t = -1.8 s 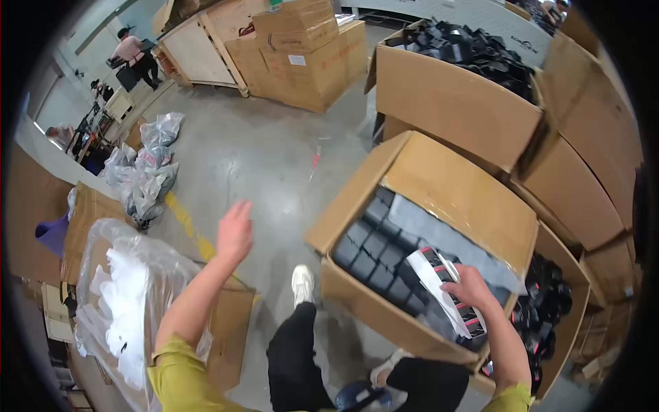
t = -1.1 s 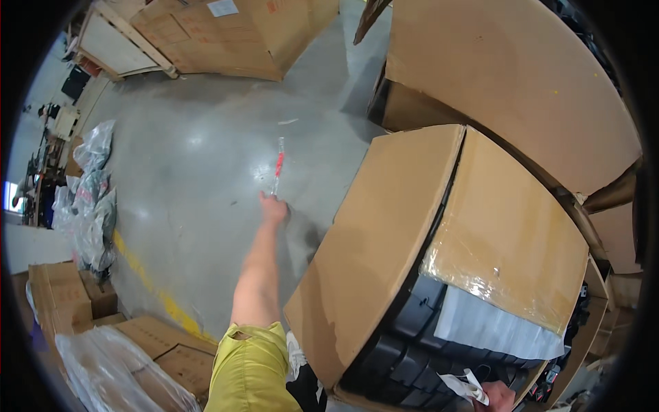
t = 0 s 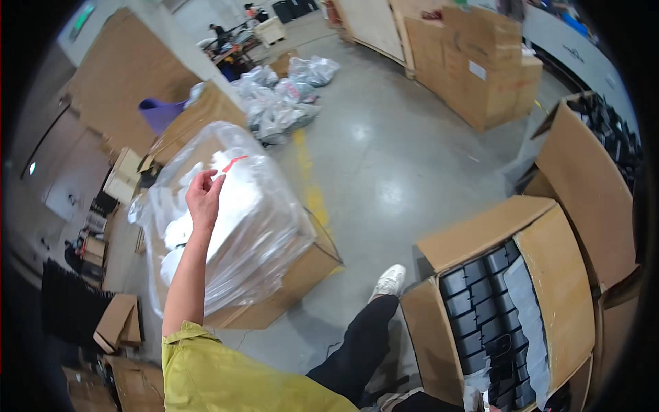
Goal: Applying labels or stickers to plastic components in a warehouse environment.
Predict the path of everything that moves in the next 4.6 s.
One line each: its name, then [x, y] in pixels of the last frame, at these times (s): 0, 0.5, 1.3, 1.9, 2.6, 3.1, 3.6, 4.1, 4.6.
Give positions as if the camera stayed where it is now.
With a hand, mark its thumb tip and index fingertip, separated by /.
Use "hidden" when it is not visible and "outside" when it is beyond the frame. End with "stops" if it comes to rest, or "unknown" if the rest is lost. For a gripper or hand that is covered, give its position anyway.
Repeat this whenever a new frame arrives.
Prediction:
white sheets of red and black labels: [478, 391] outside outside hidden hidden outside outside outside outside
left hand: [220, 178]/[216, 176] [221, 237]/[215, 239] [292, 286]/[281, 278] [324, 381]/[323, 385] [273, 360]/[270, 361] [333, 345]/[329, 346] [428, 394]/[439, 396] [365, 401]/[373, 385] outside/[382, 408]
right hand: outside/[484, 410] outside outside outside outside outside outside outside [507, 381]/[509, 376]

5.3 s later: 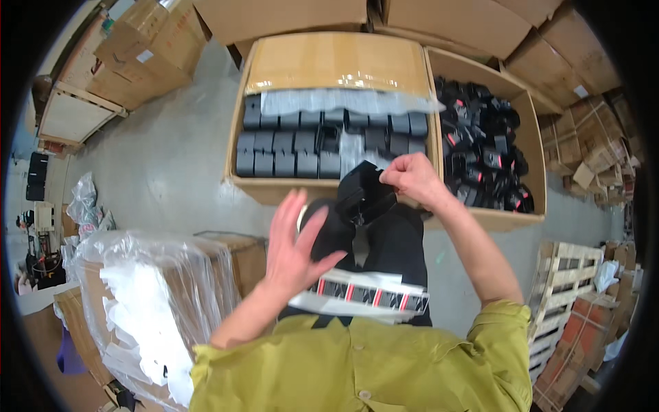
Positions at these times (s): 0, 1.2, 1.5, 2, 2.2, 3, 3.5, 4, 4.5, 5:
white sheets of red and black labels: [362, 296] [375, 308] [374, 311] [370, 311] [370, 313] [355, 313] [341, 321] [355, 320] [354, 322] [352, 330]
black plastic cover: [366, 194] [360, 278] [366, 301] stops
left hand: [336, 250]/[323, 209] [364, 244]/[367, 230] [310, 266]/[307, 258] [324, 297]/[316, 275] [329, 300]/[326, 280] [307, 307]/[302, 291] [295, 310]/[274, 284] [331, 326]/[334, 316] [328, 330]/[333, 319] [323, 318]/[319, 292]
right hand: [386, 177]/[387, 181] [381, 298]/[386, 286] [382, 295]/[384, 282] [381, 305]/[390, 284] [385, 310]/[396, 299] [339, 318]/[337, 300] [337, 303]/[337, 300] [332, 313]/[335, 305] [331, 320]/[334, 314] [348, 293]/[350, 292]

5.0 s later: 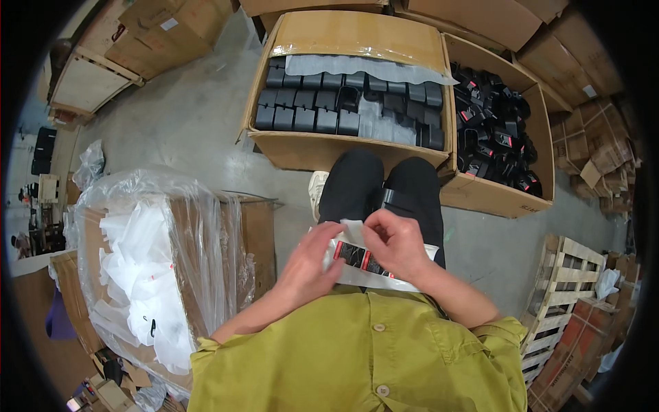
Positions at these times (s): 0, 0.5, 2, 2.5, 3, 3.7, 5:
black plastic cover: [399, 203] [399, 203] [389, 209] [390, 214] [393, 218] [394, 219] hidden
red and black sticker: [349, 235] [360, 225] [392, 222] [394, 214] [394, 215] [393, 215] hidden
left hand: [337, 261]/[336, 229] [364, 248]/[368, 223] [372, 200]/[370, 193] [370, 200]/[378, 202] [373, 203]/[382, 206] [375, 206]/[380, 205] [315, 199]/[310, 186]
right hand: [366, 232]/[369, 232] [378, 231]/[376, 229] [408, 223]/[410, 225] [406, 219]/[409, 221] unknown

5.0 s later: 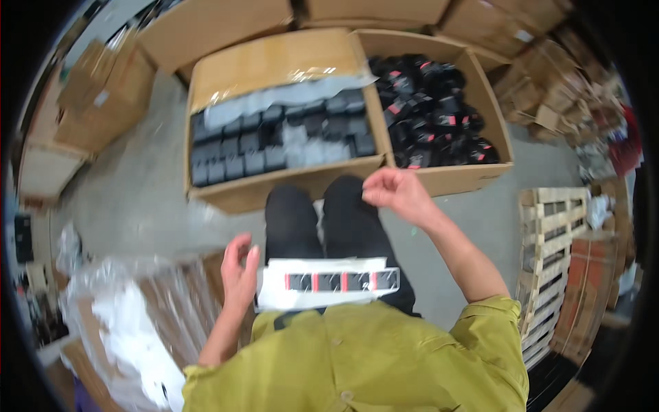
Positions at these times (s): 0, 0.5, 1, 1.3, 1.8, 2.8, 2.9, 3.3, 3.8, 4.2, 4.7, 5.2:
white sheets of red and black labels: [327, 283] [317, 285] [316, 276] [315, 276] [312, 285] [319, 285] stops
red and black sticker: [299, 281] [300, 279] [298, 264] [298, 266] [296, 274] [294, 263] [294, 261] [306, 204] [328, 180] hidden hidden hidden
black plastic cover: hidden [269, 166] [269, 166] [269, 166] [269, 166] [269, 166] [269, 166] [269, 166] [276, 166] [254, 192] [331, 323] [343, 318]
left hand: [254, 251]/[247, 240] [240, 281]/[237, 273] [248, 281]/[241, 271] [291, 288]/[281, 264] [303, 291]/[302, 282] [292, 273]/[294, 256] [294, 271]/[296, 254] [253, 197]/[237, 176] [287, 163]/[266, 150] [237, 198]/[257, 170] [307, 318]/[331, 313] [327, 339]/[323, 324]
right hand: [368, 198]/[367, 188] [325, 277]/[325, 265] [316, 265]/[318, 261] [315, 266]/[319, 266] [307, 283]/[306, 277] [314, 260]/[314, 256] [310, 258]/[310, 254] [321, 218]/[321, 211] [335, 214]/[338, 192] [557, 322]/[515, 349] [580, 313]/[549, 357] [592, 312]/[556, 381]

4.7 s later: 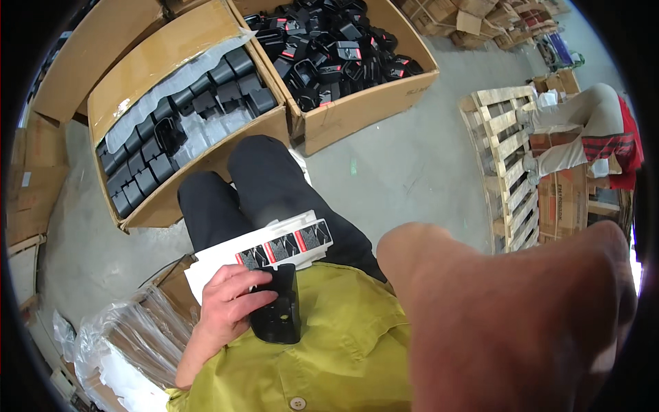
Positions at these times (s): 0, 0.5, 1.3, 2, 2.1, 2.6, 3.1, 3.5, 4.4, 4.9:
red and black sticker: hidden hidden [224, 161] [212, 245] [215, 235] [213, 231] [216, 230] [221, 224] hidden hidden
black plastic cover: [275, 304] [289, 293] [231, 243] [208, 238] [209, 239] [210, 239] [212, 240] [213, 237] [309, 43] hidden
left hand: [251, 306]/[271, 294] [282, 321]/[271, 306] [203, 260]/[215, 240] [196, 242]/[207, 226] [194, 242]/[208, 224] [196, 243]/[211, 225] [199, 243]/[213, 227] [207, 246]/[215, 230] [183, 242]/[179, 226] [184, 273]/[184, 265]
right hand: [607, 246]/[566, 324] [630, 246]/[580, 361] [240, 252]/[236, 177] [225, 245]/[227, 244] [228, 237]/[230, 236] [225, 231]/[230, 230] [227, 230]/[232, 229] [229, 228]/[242, 224] [336, 37]/[321, 51] [257, 254]/[247, 229]

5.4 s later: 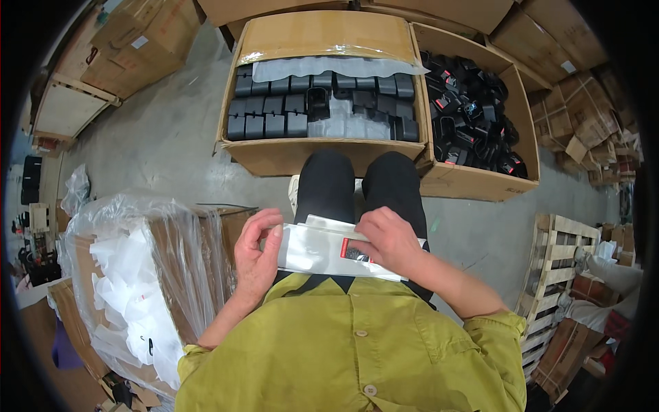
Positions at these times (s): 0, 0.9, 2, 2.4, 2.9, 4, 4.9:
white sheets of red and black labels: [342, 252] [326, 232] [336, 256] [347, 248] stops
red and black sticker: [355, 250] [346, 233] [342, 215] [338, 205] hidden [377, 83] [357, 196]
black plastic cover: [407, 130] [407, 130] [407, 130] [407, 130] [407, 130] [333, 182] [343, 202]
left hand: [279, 229]/[280, 221] [340, 246]/[341, 240] [333, 252]/[340, 223] [332, 223]/[333, 207] [317, 199]/[301, 169] [314, 162]/[321, 152] [328, 188]/[342, 179]
right hand: [357, 248]/[363, 234] [357, 232]/[360, 222] [353, 234]/[354, 228] [355, 208]/[356, 205] [395, 125]/[412, 99] [400, 144]/[395, 119] [375, 204]/[373, 206]

